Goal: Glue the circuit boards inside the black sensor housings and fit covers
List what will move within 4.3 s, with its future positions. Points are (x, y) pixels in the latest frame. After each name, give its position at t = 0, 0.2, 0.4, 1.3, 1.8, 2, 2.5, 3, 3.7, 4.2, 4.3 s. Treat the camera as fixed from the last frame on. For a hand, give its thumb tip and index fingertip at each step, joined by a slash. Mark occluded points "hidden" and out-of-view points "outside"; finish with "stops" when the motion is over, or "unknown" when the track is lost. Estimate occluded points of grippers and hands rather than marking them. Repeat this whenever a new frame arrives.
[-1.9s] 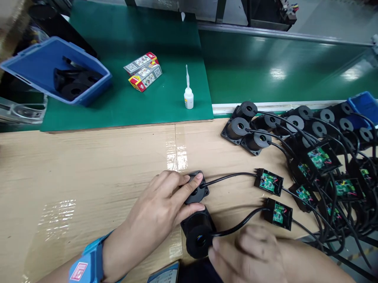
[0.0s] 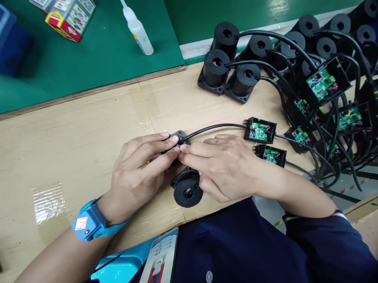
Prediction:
left hand: (168, 156)/(182, 154) (166, 156)/(185, 149) (160, 158)/(185, 148) unknown

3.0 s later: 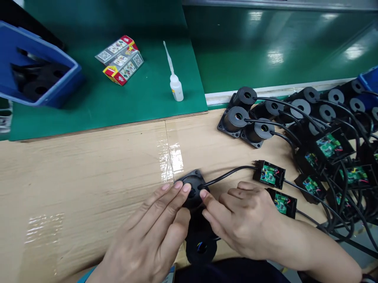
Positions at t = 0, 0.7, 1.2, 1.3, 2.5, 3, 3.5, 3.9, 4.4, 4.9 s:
black sensor housing with cable and circuit box: (201, 240) (199, 229) (197, 229) (197, 229) (200, 237) (200, 237) (200, 237) (200, 237) (201, 237) (193, 225)
left hand: (178, 225)/(190, 211) (194, 273)/(210, 246) (188, 264)/(214, 243) (188, 265)/(215, 245) (189, 207)/(192, 202) (183, 203)/(197, 198) (190, 201)/(189, 196) (192, 214)/(187, 209) (203, 247)/(199, 246) (186, 245)/(199, 251)
right hand: (207, 212)/(202, 195) (206, 209)/(207, 198) (207, 210)/(207, 198) (207, 211)/(207, 197) (209, 212)/(205, 197) (218, 181)/(208, 172) (226, 180)/(213, 181) (230, 182)/(216, 186) (224, 180)/(214, 184) (312, 214)/(314, 189)

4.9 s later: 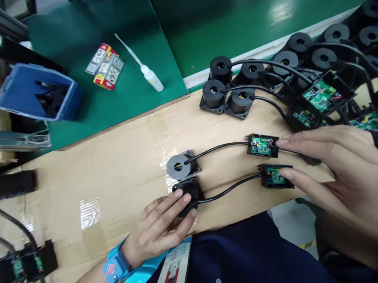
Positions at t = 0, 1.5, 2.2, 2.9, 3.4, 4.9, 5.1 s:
black sensor housing with cable and circuit box: (182, 166) (182, 166) (182, 166) (240, 143) (270, 114) hidden hidden
black sensor housing with cable and circuit box: (188, 197) (206, 247) (188, 204) (223, 165) (246, 132) (238, 129) (238, 129)
black slotted round cover: (178, 167) (178, 167) (178, 167) (240, 140) (274, 109) hidden hidden
left hand: (183, 211)/(192, 214) (200, 254)/(197, 229) (195, 206)/(189, 193) (230, 183)/(233, 154) (252, 143)/(233, 99) outside outside
right hand: (284, 168)/(281, 143) (216, 252)/(213, 232) (266, 203)/(273, 166) (312, 215)/(334, 205) (305, 176)/(333, 165) outside outside

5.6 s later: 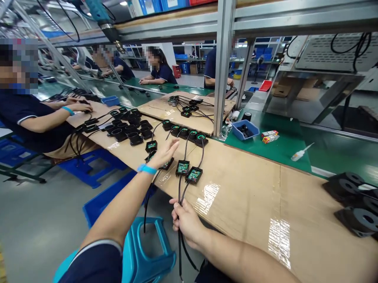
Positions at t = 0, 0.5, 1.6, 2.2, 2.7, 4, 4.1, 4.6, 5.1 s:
black sensor housing with cable and circuit box: (201, 141) (204, 144) (291, 191) stops
black sensor housing with cable and circuit box: (193, 136) (195, 140) (274, 203) (274, 203) (274, 203) (273, 219) (272, 216) (271, 221) (269, 223)
white glue bottle with long nozzle: (298, 155) (298, 155) (298, 155) (298, 155) (331, 180) outside (374, 233) (352, 246) (346, 242)
black slotted round cover: hidden hidden hidden hidden (266, 160) (272, 172) stops
left hand: (182, 148)/(180, 143) (206, 139)/(204, 137) (264, 158)/(263, 151) (253, 136)/(249, 132) (263, 165)/(255, 163) (281, 228)/(290, 205) (280, 228)/(285, 200) (282, 231)/(284, 213) (279, 231)/(274, 215)
right hand: (170, 200)/(170, 203) (225, 198)/(213, 202) outside (304, 157)/(309, 153) (340, 170)/(333, 178) outside/(373, 216) outside/(365, 220) (340, 228)/(333, 223) (329, 225)/(329, 219)

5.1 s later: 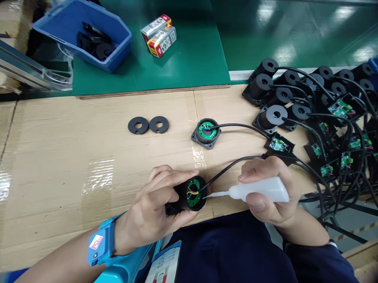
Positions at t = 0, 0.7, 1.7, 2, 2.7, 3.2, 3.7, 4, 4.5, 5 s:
black sensor housing with cable and circuit box: (206, 132) (206, 132) (206, 132) (206, 132) (206, 132) (206, 132) (206, 130) (201, 143) (201, 148) (201, 150)
black sensor housing with cable and circuit box: (189, 195) (190, 193) (189, 193) (195, 191) (196, 193) (196, 191) stops
white glue bottle with long nozzle: (262, 190) (256, 191) (259, 175) (260, 171) (239, 178) (246, 168) (279, 118) (279, 122) (262, 134) (263, 137)
left hand: (199, 201)/(178, 205) (197, 200)/(177, 207) (199, 203)/(177, 189) (202, 206)/(181, 189) (201, 210)/(181, 190) (201, 206)/(182, 187) (215, 143)/(204, 123) (204, 150)/(204, 134) (202, 153)/(206, 140) (205, 156)/(203, 136)

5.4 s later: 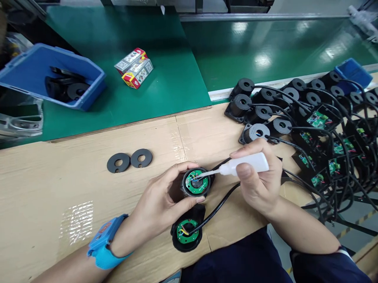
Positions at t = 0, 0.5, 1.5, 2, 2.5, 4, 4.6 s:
black sensor housing with cable and circuit box: (187, 230) (187, 230) (187, 230) (187, 230) (190, 230) (193, 223) (191, 223)
white glue bottle with long nozzle: (246, 164) (235, 171) (216, 100) (180, 86) stops
black slotted round cover: (141, 158) (141, 158) (141, 158) (136, 178) (179, 234) (193, 228) (192, 228)
left hand: (202, 195)/(199, 166) (205, 196)/(202, 168) (129, 162)/(139, 159) (138, 194)/(137, 194) (198, 239)/(176, 248) (191, 251)/(198, 219) (179, 232)/(177, 200)
right hand: (237, 168)/(233, 161) (214, 179)/(222, 171) (207, 110)/(212, 96) (180, 95)/(188, 67) (214, 219)/(213, 209) (212, 258)/(210, 255) (200, 260)/(200, 244)

